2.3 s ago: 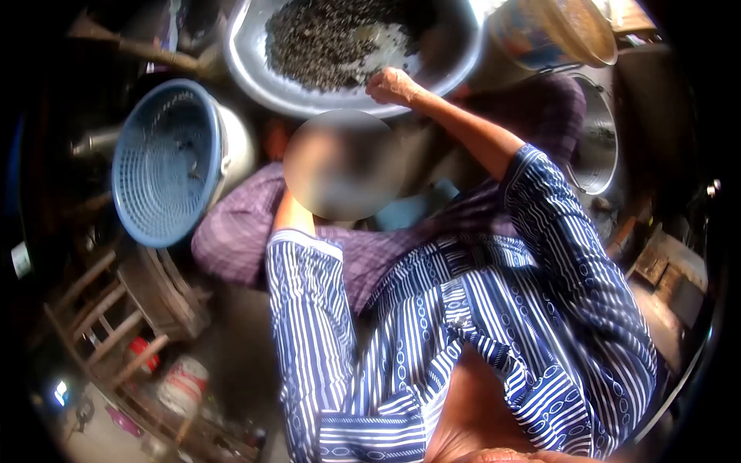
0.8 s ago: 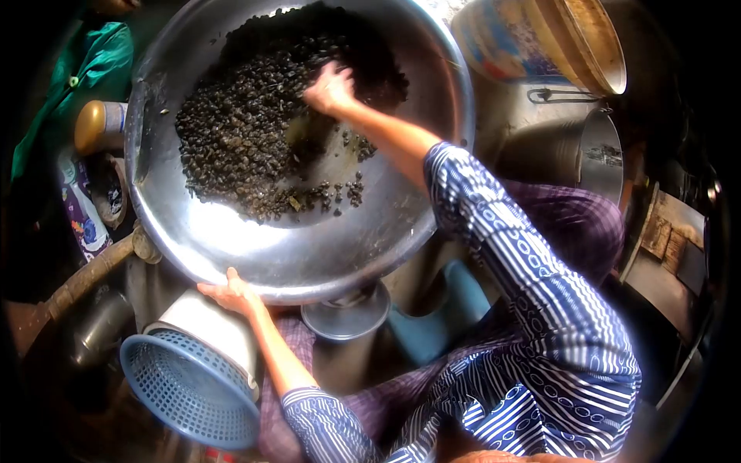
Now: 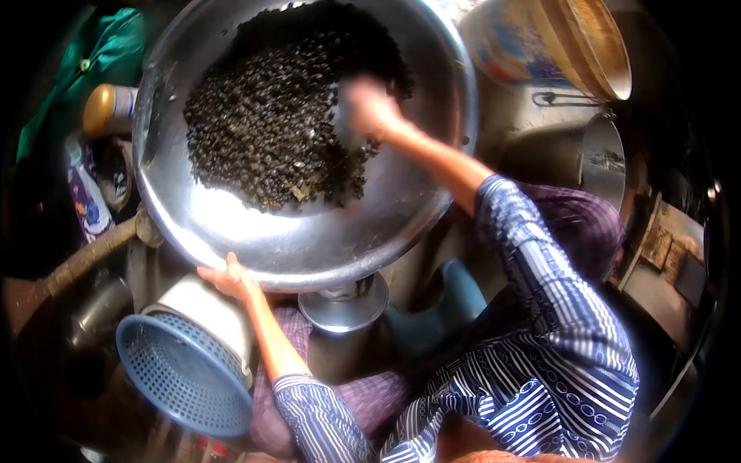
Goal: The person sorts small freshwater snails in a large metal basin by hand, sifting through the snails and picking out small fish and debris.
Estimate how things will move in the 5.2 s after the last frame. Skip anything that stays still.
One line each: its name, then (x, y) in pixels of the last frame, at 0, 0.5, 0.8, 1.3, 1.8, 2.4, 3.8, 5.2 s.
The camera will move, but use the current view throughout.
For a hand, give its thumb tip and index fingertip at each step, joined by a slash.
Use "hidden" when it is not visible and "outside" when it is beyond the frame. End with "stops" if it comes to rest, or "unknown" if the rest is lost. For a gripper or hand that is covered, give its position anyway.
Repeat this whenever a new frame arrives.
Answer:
large metal basin: (304, 130) (298, 136) (299, 136) (296, 138) (289, 143) hidden (275, 148) (276, 150)
small silvery fish: hidden (312, 133) (312, 133) (312, 133) (309, 130) (317, 132) (250, 170) hidden
right hand: (356, 116)/(350, 92) (376, 176)/(372, 164) (384, 122)/(383, 124) (374, 114)/(370, 109) (315, 136)/(315, 133) (308, 126)/(308, 127) (251, 173)/(244, 170) (306, 155)/(307, 150)

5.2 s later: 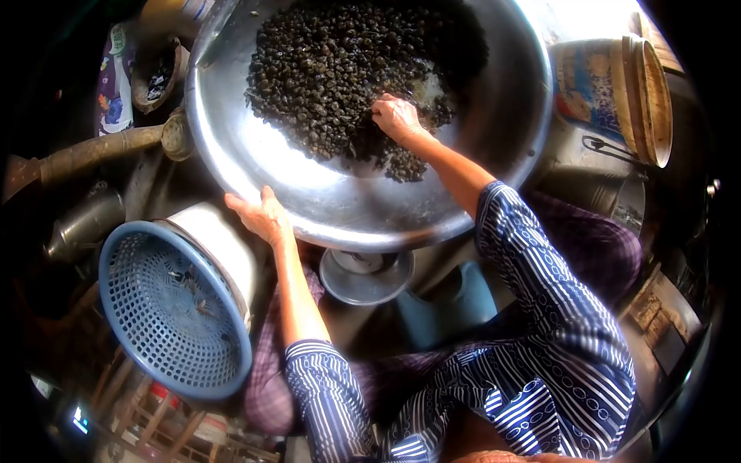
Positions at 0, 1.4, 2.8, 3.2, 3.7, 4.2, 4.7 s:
right hand: (376, 115)/(377, 112) (368, 128)/(368, 129) (459, 115)/(465, 99) (351, 148)/(351, 123) (390, 164)/(397, 156) (323, 149)/(320, 150) (318, 147)/(321, 151)

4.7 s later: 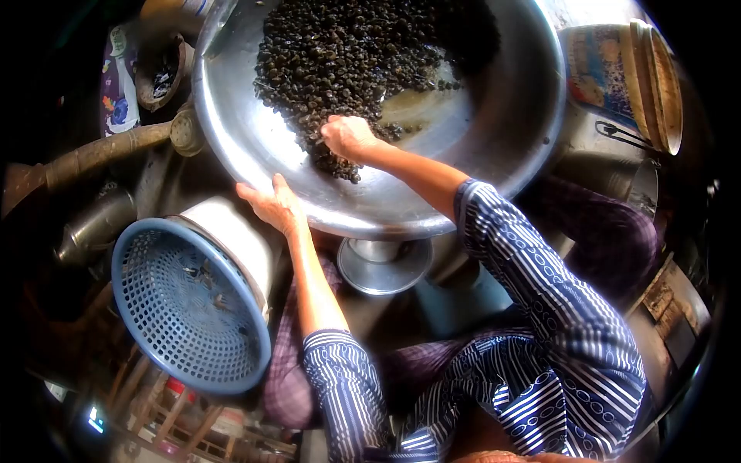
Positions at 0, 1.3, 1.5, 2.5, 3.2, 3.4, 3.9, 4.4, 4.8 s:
large metal basin: (380, 81) (382, 84) (381, 82) (378, 85) (368, 99) (362, 102) (362, 96) (388, 62) (388, 70)
small silvery fish: hidden hidden hidden hidden hidden hidden (352, 176) (249, 201) hidden
right hand: (332, 135)/(336, 139) (388, 97)/(388, 89) (381, 97)/(385, 87) (403, 109)/(402, 109) (361, 135)/(364, 132) (358, 136)/(364, 132) (334, 154)/(341, 158) (267, 227)/(243, 211) (491, 39)/(491, 18)

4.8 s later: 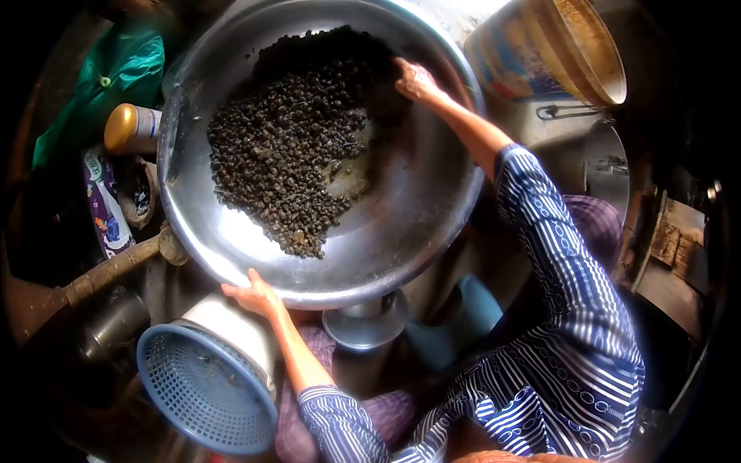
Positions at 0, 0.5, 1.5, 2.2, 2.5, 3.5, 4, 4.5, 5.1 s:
large metal basin: (321, 148) (323, 156) (324, 157) (323, 156) (324, 158) (326, 156) (331, 158) stops
left hand: (250, 271)/(226, 283) (250, 270)/(225, 283) (249, 270)/(226, 282) (244, 269)/(220, 279) (229, 259)/(202, 268) (345, 218)/(355, 200) (339, 195)/(341, 186) (367, 182)/(368, 181) (350, 202)/(350, 198)
right hand: (397, 82)/(391, 61) (401, 141)/(387, 132) (342, 186)/(326, 166) (379, 139)/(370, 122) (382, 133)/(380, 117) (378, 130)/(358, 116) (453, 115)/(451, 116) stops

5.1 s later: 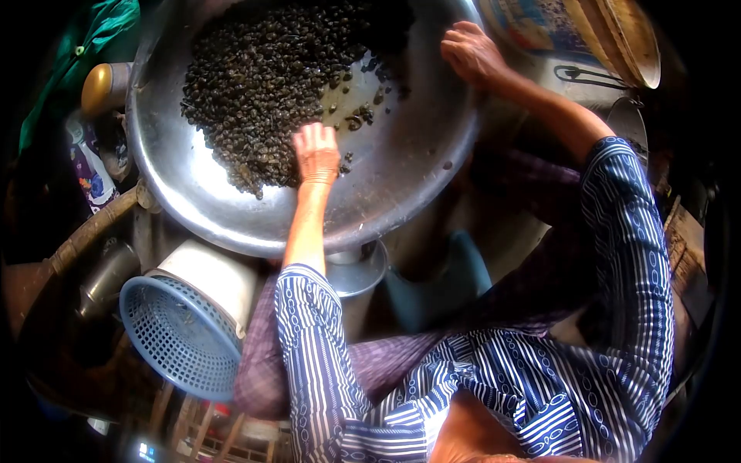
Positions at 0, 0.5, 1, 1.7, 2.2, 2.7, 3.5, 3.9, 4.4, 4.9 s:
large metal basin: (303, 95) (301, 95) (302, 105) (302, 105) (302, 105) (302, 105) (298, 99) (307, 93) (315, 91) (321, 69)
left hand: (330, 139)/(330, 135) (321, 143)/(320, 140) (343, 137)/(349, 123) (366, 162)/(373, 153) (362, 186)/(368, 179) (348, 272)/(352, 269) (385, 219)/(386, 197) (373, 230)/(375, 207) (357, 253)/(359, 219) (374, 73)/(355, 42)
right hand: (447, 51)/(451, 54) (444, 52)/(443, 53) (375, 131)/(370, 126) (379, 149)/(376, 152) (370, 181)/(375, 174) (355, 194)/(354, 191) (448, 152)/(441, 139) (449, 169)/(446, 155) (434, 195)/(434, 188) (520, 189)/(494, 150)

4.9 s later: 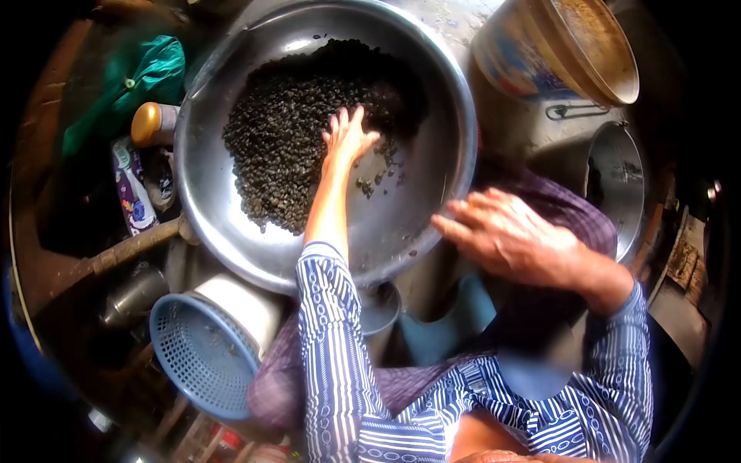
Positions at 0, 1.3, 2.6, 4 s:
left hand: (375, 138)/(359, 110) (411, 163)/(413, 143) (364, 122)/(366, 123) (208, 342)/(204, 337)
right hand: (475, 245)/(450, 216) (468, 264)/(441, 233) (475, 267)/(449, 237) (439, 220)/(437, 217)

